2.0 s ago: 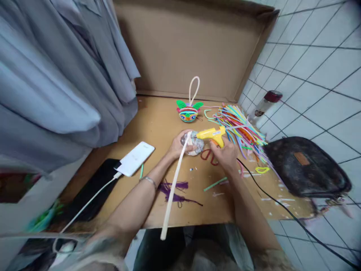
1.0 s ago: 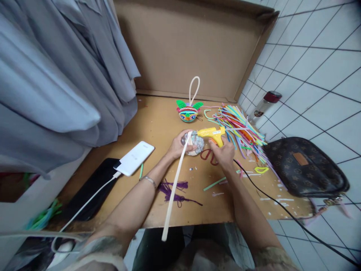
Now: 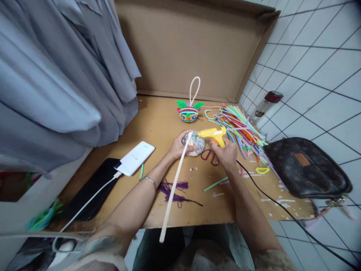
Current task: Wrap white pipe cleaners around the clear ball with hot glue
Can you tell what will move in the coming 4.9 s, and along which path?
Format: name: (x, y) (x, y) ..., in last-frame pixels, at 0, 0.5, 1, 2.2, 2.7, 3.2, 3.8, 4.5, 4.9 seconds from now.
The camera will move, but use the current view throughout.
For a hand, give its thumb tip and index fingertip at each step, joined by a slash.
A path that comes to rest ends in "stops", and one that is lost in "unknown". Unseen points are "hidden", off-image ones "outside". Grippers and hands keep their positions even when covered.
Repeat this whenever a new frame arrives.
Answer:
white pipe cleaners: (175, 181) (176, 181) (176, 180) (176, 180) (182, 186) (224, 169) (219, 176) (226, 176) (227, 176)
yellow hot glue gun: (214, 135) (214, 135) (214, 135) (226, 135) (225, 140) stops
right hand: (211, 140)/(215, 143) (211, 141)/(215, 142) (212, 141)/(215, 142) (224, 139)/(231, 140) (208, 142)/(213, 130) (205, 146)/(199, 141) (202, 148)/(195, 144) stops

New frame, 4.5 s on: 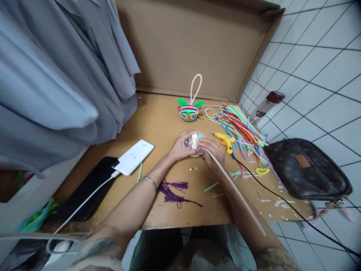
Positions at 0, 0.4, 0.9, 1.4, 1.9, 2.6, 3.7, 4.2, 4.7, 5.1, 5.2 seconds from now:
white pipe cleaners: (227, 177) (227, 176) (229, 175) (230, 174) (230, 173) (228, 176) (221, 167) (210, 168) (202, 162) (199, 162) (197, 163)
left hand: (198, 150)/(198, 133) (198, 150)/(199, 133) (198, 149)/(199, 133) (200, 150)/(197, 131) (199, 149)/(197, 132) (201, 149)/(200, 134) (199, 152)/(198, 132) (198, 149)/(195, 130) (197, 147)/(192, 129) stops
right hand: (203, 148)/(196, 145) (203, 148)/(195, 145) (203, 147)/(195, 144) (203, 146)/(196, 144) (204, 146)/(196, 143) (203, 146)/(196, 145) (202, 145)/(196, 140) (203, 145)/(199, 135) (218, 141)/(230, 143) (222, 142)/(231, 144) (222, 143)/(231, 144)

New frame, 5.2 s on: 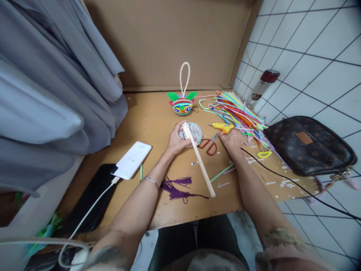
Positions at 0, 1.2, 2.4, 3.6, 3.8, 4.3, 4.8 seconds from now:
white pipe cleaners: (199, 156) (170, 123) (182, 143) (175, 133) (178, 135) (180, 139) (180, 139)
yellow hot glue gun: (223, 128) (213, 121) stops
right hand: (221, 132)/(230, 132) (212, 128)/(219, 120) (212, 129)/(218, 123) (210, 128)/(217, 123) (209, 130)/(214, 129) (210, 131)/(215, 133) (210, 132)/(217, 135)

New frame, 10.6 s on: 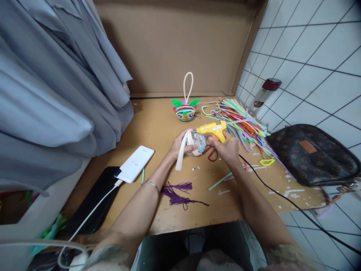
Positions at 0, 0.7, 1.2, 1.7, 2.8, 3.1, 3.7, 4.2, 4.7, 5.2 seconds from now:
white pipe cleaners: (183, 145) (183, 144) (184, 145) (183, 143) (222, 148) (222, 152) (220, 155) (217, 156) (216, 154) (214, 153)
yellow hot glue gun: (213, 129) (215, 130) (218, 127) (221, 131) (219, 137) stops
right hand: (210, 137)/(217, 140) (212, 138)/(221, 141) (214, 135)/(221, 138) (223, 136)/(224, 136) (200, 136)/(194, 136) (198, 140)/(193, 140) (197, 144)/(191, 144) (196, 145)/(191, 145) stops

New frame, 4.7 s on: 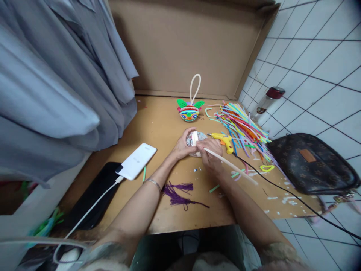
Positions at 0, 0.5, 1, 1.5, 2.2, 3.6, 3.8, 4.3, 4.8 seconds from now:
white pipe cleaners: (219, 157) (217, 156) (217, 160) (217, 158) (219, 158) (191, 148) (172, 113) (176, 115) (180, 113)
yellow hot glue gun: (224, 139) (224, 139) (224, 139) (224, 139) (224, 139) (223, 138) (222, 138) (222, 138) (220, 130)
left hand: (199, 148)/(196, 130) (200, 146)/(193, 129) (197, 146)/(194, 130) (200, 144)/(195, 129) (202, 153)/(196, 134) (199, 148)/(188, 133) (198, 148)/(189, 133) stops
right hand: (200, 146)/(195, 147) (199, 146)/(193, 147) (199, 146)/(193, 145) (200, 145)/(194, 143) (201, 144)/(194, 145) (224, 140)/(232, 141) (222, 141)/(229, 144) (225, 145)/(228, 142) (219, 135)/(221, 136)

